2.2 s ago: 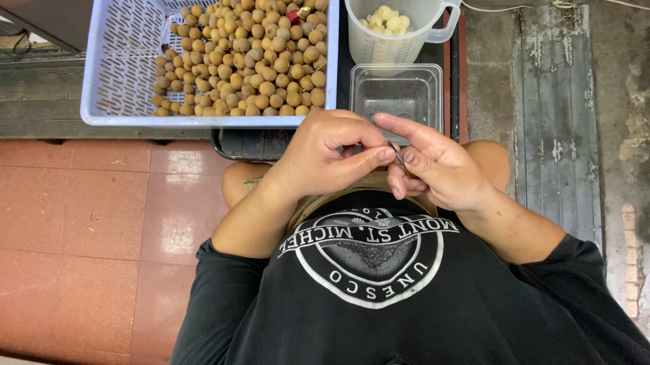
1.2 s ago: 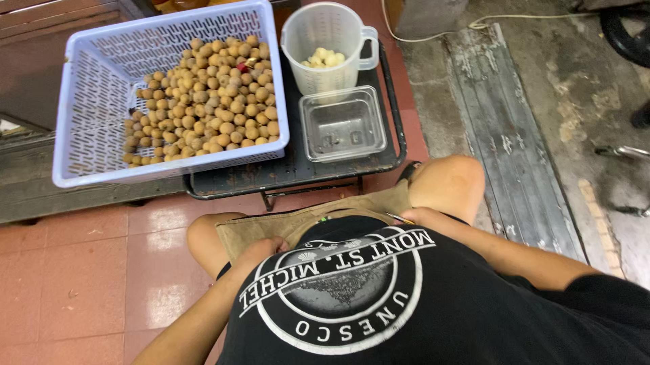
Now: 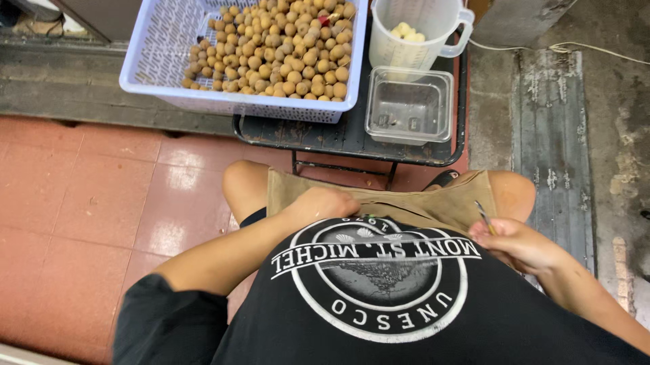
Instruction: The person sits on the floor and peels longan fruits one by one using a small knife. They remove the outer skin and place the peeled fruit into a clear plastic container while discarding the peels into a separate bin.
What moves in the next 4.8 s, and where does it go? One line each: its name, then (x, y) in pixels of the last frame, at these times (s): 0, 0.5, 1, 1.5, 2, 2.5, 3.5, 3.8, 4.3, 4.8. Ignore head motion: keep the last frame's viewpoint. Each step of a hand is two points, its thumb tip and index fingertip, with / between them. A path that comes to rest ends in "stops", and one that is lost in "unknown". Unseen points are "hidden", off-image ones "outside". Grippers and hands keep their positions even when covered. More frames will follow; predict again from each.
small metal knife: (484, 218) (441, 212) (461, 206) (475, 177) (431, 107) (413, 95) (405, 96) (444, 73) (424, 95) (406, 96)
longan fruit: hidden hidden hidden hidden (340, 54) (391, 90) (391, 91) (394, 111) (392, 93) (392, 82)
left hand: (348, 221)/(350, 212) (275, 243)/(265, 229) (256, 201)/(260, 200) (219, 48)/(217, 39) (328, 58)/(333, 45) (388, 96)/(399, 80) (394, 97)/(393, 88) (398, 116)/(398, 112) (393, 104)/(398, 79) (391, 100)/(387, 73)
right hand: (478, 240)/(473, 239) (444, 228)/(433, 230) (461, 234)/(445, 226) (482, 184)/(464, 176) (429, 111)/(421, 86) (417, 100)/(400, 67) (407, 101)/(403, 81) (434, 83)/(426, 72) (428, 107)/(426, 88) (410, 106)/(409, 98)

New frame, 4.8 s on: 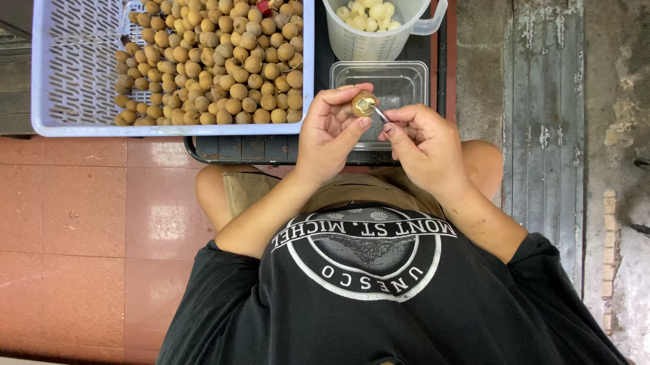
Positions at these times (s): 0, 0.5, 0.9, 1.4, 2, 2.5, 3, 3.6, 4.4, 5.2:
small metal knife: (382, 116) (377, 115) (381, 113) (387, 110) (378, 118) (378, 119) (377, 111) (374, 103) (394, 103) (386, 108)
longan fruit: (364, 103) (363, 108) (369, 111) (376, 108) (365, 120) (366, 114) (362, 109) (357, 103) (366, 98) (372, 99)
left hand: (366, 123)/(356, 95) (367, 122)/(357, 97) (373, 113)/(377, 98) (369, 84)/(385, 109) (374, 82)/(357, 134) (358, 88)/(366, 121) (351, 84)/(371, 121) (348, 79)/(362, 120) (362, 98)/(368, 86) (368, 103)/(376, 83)
right hand: (389, 127)/(386, 117) (381, 122)/(383, 111) (385, 126)/(389, 116) (393, 120)/(400, 116) (391, 126)/(390, 118) (379, 115)/(377, 131) (380, 108)/(378, 125) (382, 104)/(381, 121) (385, 121)/(391, 106) (393, 117)/(381, 91)

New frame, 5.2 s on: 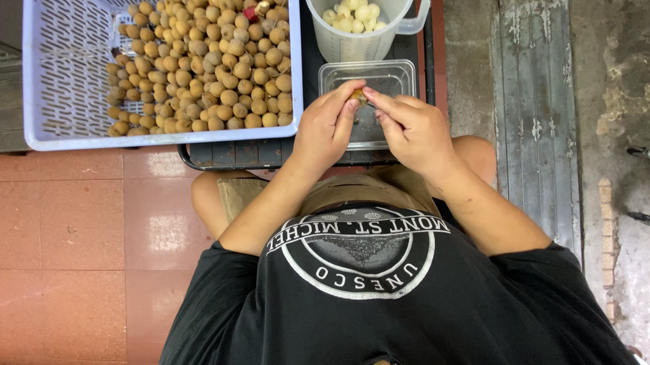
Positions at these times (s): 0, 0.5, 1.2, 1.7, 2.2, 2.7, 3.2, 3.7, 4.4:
small metal knife: (372, 105) (375, 105) (371, 102) (384, 99) (407, 116) (372, 109) (378, 102) (390, 100) (404, 113)
right hand: (380, 115)/(366, 89) (381, 114)/(372, 85) (376, 112)/(367, 96) (391, 107)/(379, 93) (411, 104)/(399, 89) (380, 114)/(372, 77) (380, 108)/(369, 88) (395, 99)/(381, 78) (391, 122)/(404, 116)

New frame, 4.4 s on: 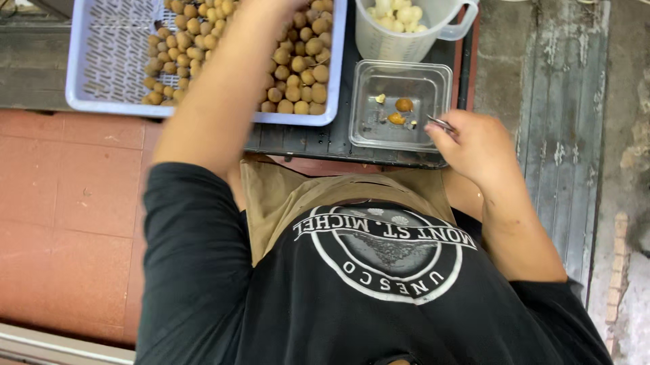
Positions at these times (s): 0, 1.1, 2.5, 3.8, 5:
small metal knife: (441, 124) hidden (413, 117) (419, 118) (412, 108)
longan fruit: hidden (391, 101) (394, 116) (396, 110) (397, 102)
right hand: (427, 131)/(440, 127) (421, 122)/(401, 87) (424, 123)/(406, 102) (420, 128)/(423, 107) (422, 121)/(419, 108)

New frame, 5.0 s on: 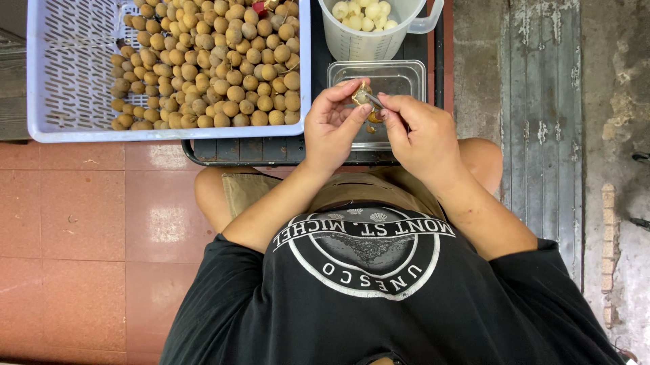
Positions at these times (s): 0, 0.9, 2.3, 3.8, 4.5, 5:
small metal knife: (375, 100) (379, 110) (381, 103) (392, 114) (384, 115) (383, 115)
left hand: (365, 109)/(358, 85) (359, 100)/(368, 98) (358, 96)/(360, 102) (352, 100)/(353, 92) (363, 107)/(363, 102) (362, 108)/(363, 103)
right hand: (386, 113)/(382, 99) (387, 118)/(388, 111) (395, 101)/(390, 115) (400, 120)/(389, 90) (390, 123)/(373, 96) (390, 122)/(373, 99)

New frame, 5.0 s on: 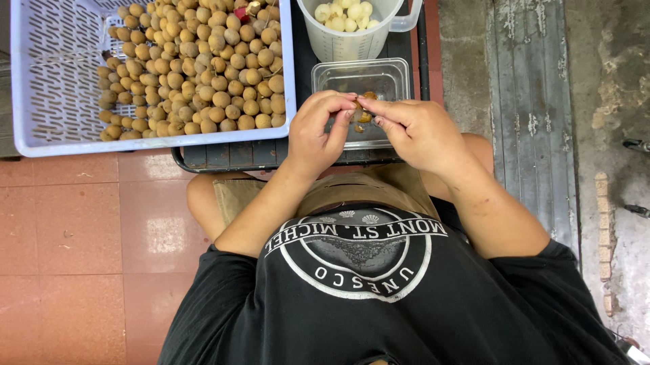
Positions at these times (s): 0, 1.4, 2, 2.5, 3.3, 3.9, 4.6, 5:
small metal knife: (371, 115) (373, 116) (366, 104) (373, 101) (372, 111) (371, 118) (377, 116) (359, 122)
longan fruit: (354, 107) (359, 115) (351, 94) (350, 95) (345, 110) (352, 120) hidden hidden
left hand: (349, 108)/(349, 103) (349, 111)/(350, 109) (342, 106)/(336, 102) (335, 96)/(336, 82) (347, 115)/(355, 86) (353, 121)/(368, 99) (257, 44)/(263, 43) (262, 58)/(258, 40)
right hand: (378, 121)/(359, 99) (379, 123)/(366, 107) (372, 116)/(361, 85) (377, 111)/(364, 88) (392, 110)/(384, 82) (381, 121)/(358, 104) (382, 124)/(378, 95) (365, 128)/(349, 96)

